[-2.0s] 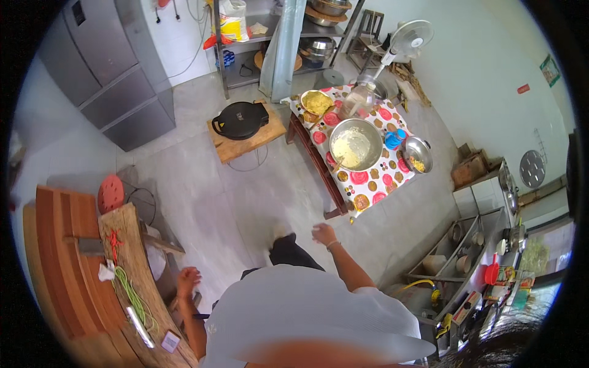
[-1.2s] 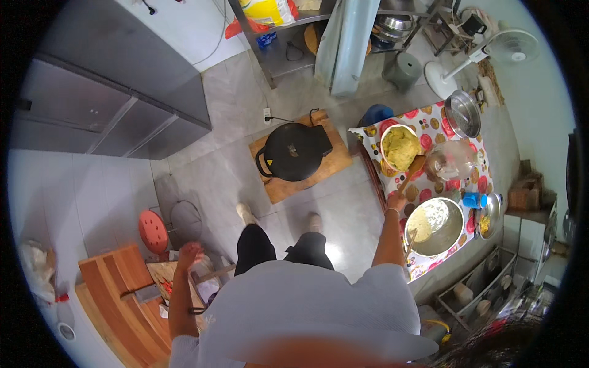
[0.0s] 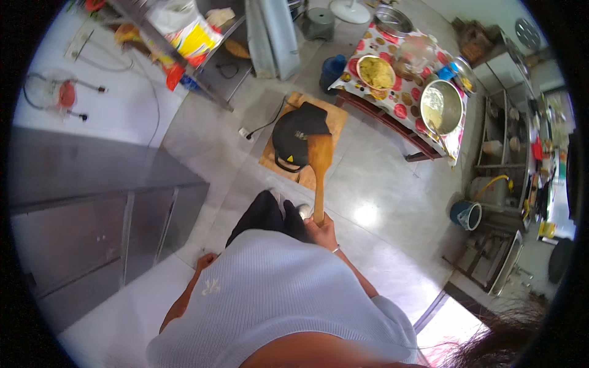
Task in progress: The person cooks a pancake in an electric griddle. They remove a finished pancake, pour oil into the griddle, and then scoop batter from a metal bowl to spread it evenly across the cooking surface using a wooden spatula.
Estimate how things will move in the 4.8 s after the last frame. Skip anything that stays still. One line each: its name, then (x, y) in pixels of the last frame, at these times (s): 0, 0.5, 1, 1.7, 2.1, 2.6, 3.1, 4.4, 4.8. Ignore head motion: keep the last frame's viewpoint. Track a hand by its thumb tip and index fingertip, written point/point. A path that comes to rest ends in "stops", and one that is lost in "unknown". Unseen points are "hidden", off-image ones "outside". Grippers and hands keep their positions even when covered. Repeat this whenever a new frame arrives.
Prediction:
wooden spatula: (319, 172) (362, 204) (338, 206) (326, 164) (316, 156) (319, 159) (311, 165) (309, 150) (329, 155)
black griddle lid: (299, 137) (299, 137) (306, 137) (327, 86) stops
left hand: (218, 255)/(219, 255) (270, 193)/(268, 188) (289, 176)/(289, 168) (341, 66)/(345, 56) (292, 119)/(293, 110) (253, 214)/(250, 211) (251, 216)/(247, 214) (271, 246)/(266, 245) (275, 240)/(271, 240)
right hand: (308, 220)/(314, 220) (341, 234)/(339, 238) (318, 233)/(313, 236) (311, 199)/(320, 191) (304, 191)/(313, 181) (309, 194)/(315, 185) (305, 195)/(309, 190) (316, 189)/(316, 178) (330, 188)/(332, 183)

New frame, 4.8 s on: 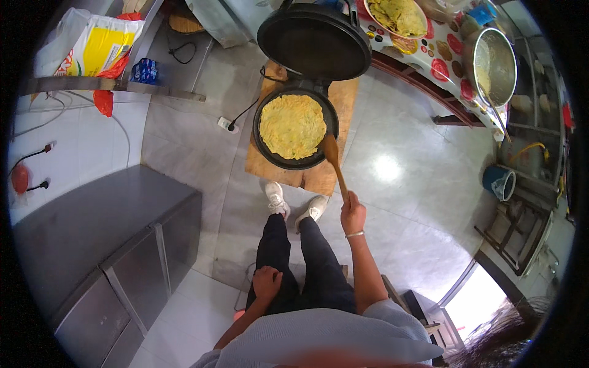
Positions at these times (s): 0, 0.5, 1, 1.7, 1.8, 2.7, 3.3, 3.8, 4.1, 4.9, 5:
wooden spatula: (337, 166) (317, 185) (301, 146) (312, 139) (315, 138) (293, 139) (364, 164) (425, 35) (435, 41) (440, 41) (442, 36)
yellow pancake: (293, 126) (293, 126) (290, 111) (291, 113) (292, 112) (273, 119) (344, 126) (393, 10) (394, 13) (399, 16) (400, 14)
left hand: (281, 273)/(276, 274) (274, 267)/(271, 266) (267, 262)/(264, 261) (263, 259)/(260, 259) (263, 259)/(260, 259) (262, 257)/(259, 258) (271, 241)/(267, 241) (325, 230)/(322, 233) (367, 212)/(367, 215) (361, 208)/(360, 211) (359, 208)/(360, 211)
right hand: (344, 199)/(346, 191) (323, 215)/(319, 213) (308, 181)/(304, 178) (318, 167)/(316, 166) (322, 168)/(324, 163) (310, 158)/(308, 167) (383, 196)/(374, 200) (444, 65)/(438, 69) (462, 73)/(456, 75) (465, 71)/(457, 67) (470, 71)/(463, 64)

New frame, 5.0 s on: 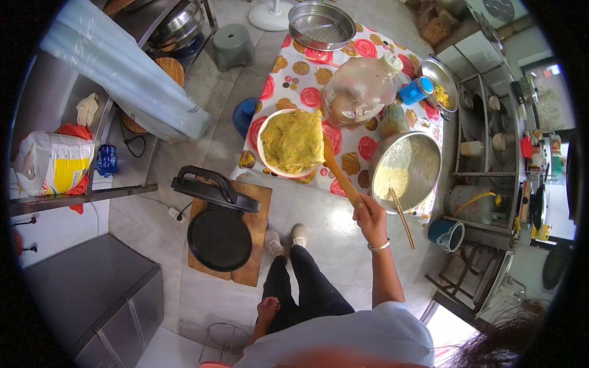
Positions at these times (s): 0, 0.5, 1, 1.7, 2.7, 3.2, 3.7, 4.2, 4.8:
wooden spatula: (335, 168) (335, 159) (336, 170) (336, 162) (272, 160) (268, 161) (269, 158) (268, 159) (272, 165)
yellow pancake: (300, 139) (305, 140) (313, 145) stops
right hand: (359, 204)/(355, 195) (346, 207)/(351, 194) (336, 216)/(341, 203) (341, 211)/(345, 196) (276, 201)/(278, 191) (269, 200)/(270, 196) (268, 199)/(273, 188) (264, 196)/(269, 189) (280, 208)/(287, 199)

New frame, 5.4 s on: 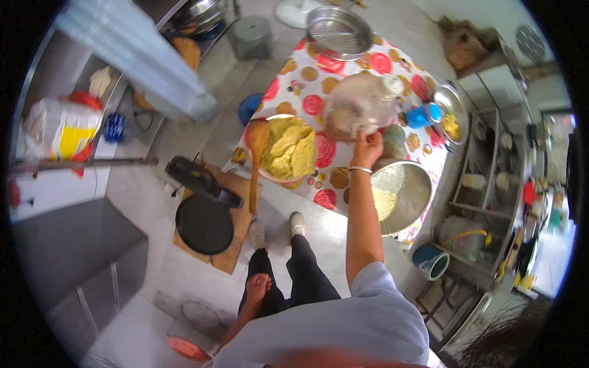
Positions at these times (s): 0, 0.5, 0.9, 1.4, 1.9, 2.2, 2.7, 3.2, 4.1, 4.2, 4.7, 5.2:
large clear plastic oil bottle: (359, 106) (351, 188) (223, 287) (221, 275) (227, 262) (228, 259) (229, 248) (230, 253) (230, 253) (230, 253) (226, 249) (231, 255)
white bottle cap: (392, 86) (437, 190) (176, 306) (174, 309) (214, 322) (214, 322) (213, 318) stops
left hand: (265, 276)/(266, 277) (242, 303)/(231, 293) (213, 313)/(198, 293) (180, 303)/(189, 297) (220, 317)/(229, 314) stops
right hand: (359, 131)/(366, 130) (371, 228)/(377, 215) (255, 300)/(251, 293) (230, 273)/(234, 267) (226, 252)/(233, 248) (225, 247)/(232, 244) (224, 242)/(230, 235) (221, 248)/(228, 240) (220, 246)/(227, 241) (219, 246)/(226, 241) (215, 244)/(222, 240) (230, 250)/(235, 247)

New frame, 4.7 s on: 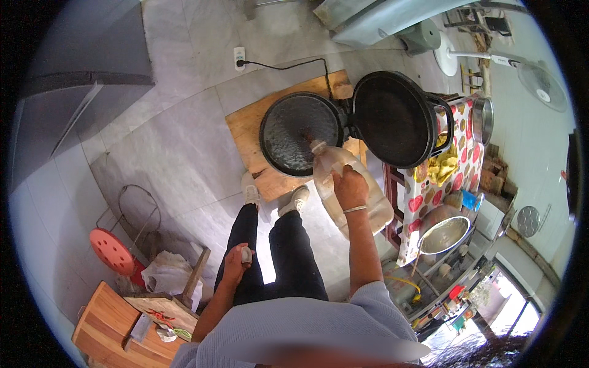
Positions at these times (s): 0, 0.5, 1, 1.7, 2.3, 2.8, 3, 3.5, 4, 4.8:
wooden spatula: (359, 147) (359, 147) (359, 147) (359, 147) (359, 147) (359, 147) (359, 147) (357, 168) (378, 296) (413, 251)
large clear plastic oil bottle: (350, 190) (337, 195) (338, 202) (448, 228) (484, 177) (474, 173) stops
white bottle cap: (246, 255) (246, 252) (319, 225) (507, 262) (508, 185) (502, 191) stops
left hand: (238, 246)/(247, 245) (238, 245)/(246, 243) (291, 228)/(278, 206) (458, 276)/(473, 244) (360, 249)/(360, 241) (321, 256)/(316, 252) (310, 264)/(304, 261) (293, 264)/(289, 261) (392, 233)/(389, 230) (452, 221)/(456, 215)
right hand: (333, 173)/(345, 174) (341, 190)/(347, 190) (346, 231)/(346, 222) (438, 255)/(443, 250) (478, 185)/(479, 185) (451, 197)/(454, 199) (370, 181)/(382, 171) (347, 200)/(350, 200) (358, 306)/(352, 307) (399, 258)/(399, 258)

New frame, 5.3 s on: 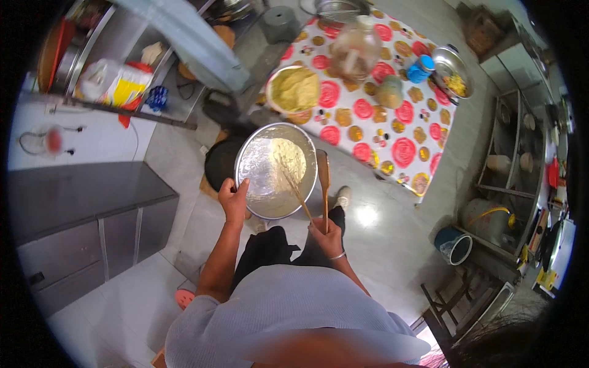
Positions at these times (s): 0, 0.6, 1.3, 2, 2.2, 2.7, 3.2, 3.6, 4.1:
wooden spatula: (325, 190) (200, 209) (235, 180) (246, 167) (247, 177) (251, 183) (254, 187) (252, 182) (251, 168)
large metal batter bowl: (276, 171) (199, 208) (201, 196) (201, 191) (199, 182) (200, 166) (201, 162) stops
wooden chopsticks: (296, 190) (206, 224) (223, 185) (222, 184) (220, 188) (219, 189) (223, 189) (220, 179) (222, 168)
left hand: (247, 179)/(235, 193) (176, 226)/(174, 233) (178, 214)/(177, 214) (179, 205)/(176, 214) (180, 197)/(177, 205) (179, 181)/(179, 186) stops
right hand: (310, 226)/(314, 221) (220, 237)/(223, 234) (237, 211)/(242, 205) (233, 185)/(234, 186) (234, 192)/(234, 193) (230, 196)/(230, 196) (232, 195)/(231, 194) (226, 185)/(226, 183) (225, 172)/(224, 171)

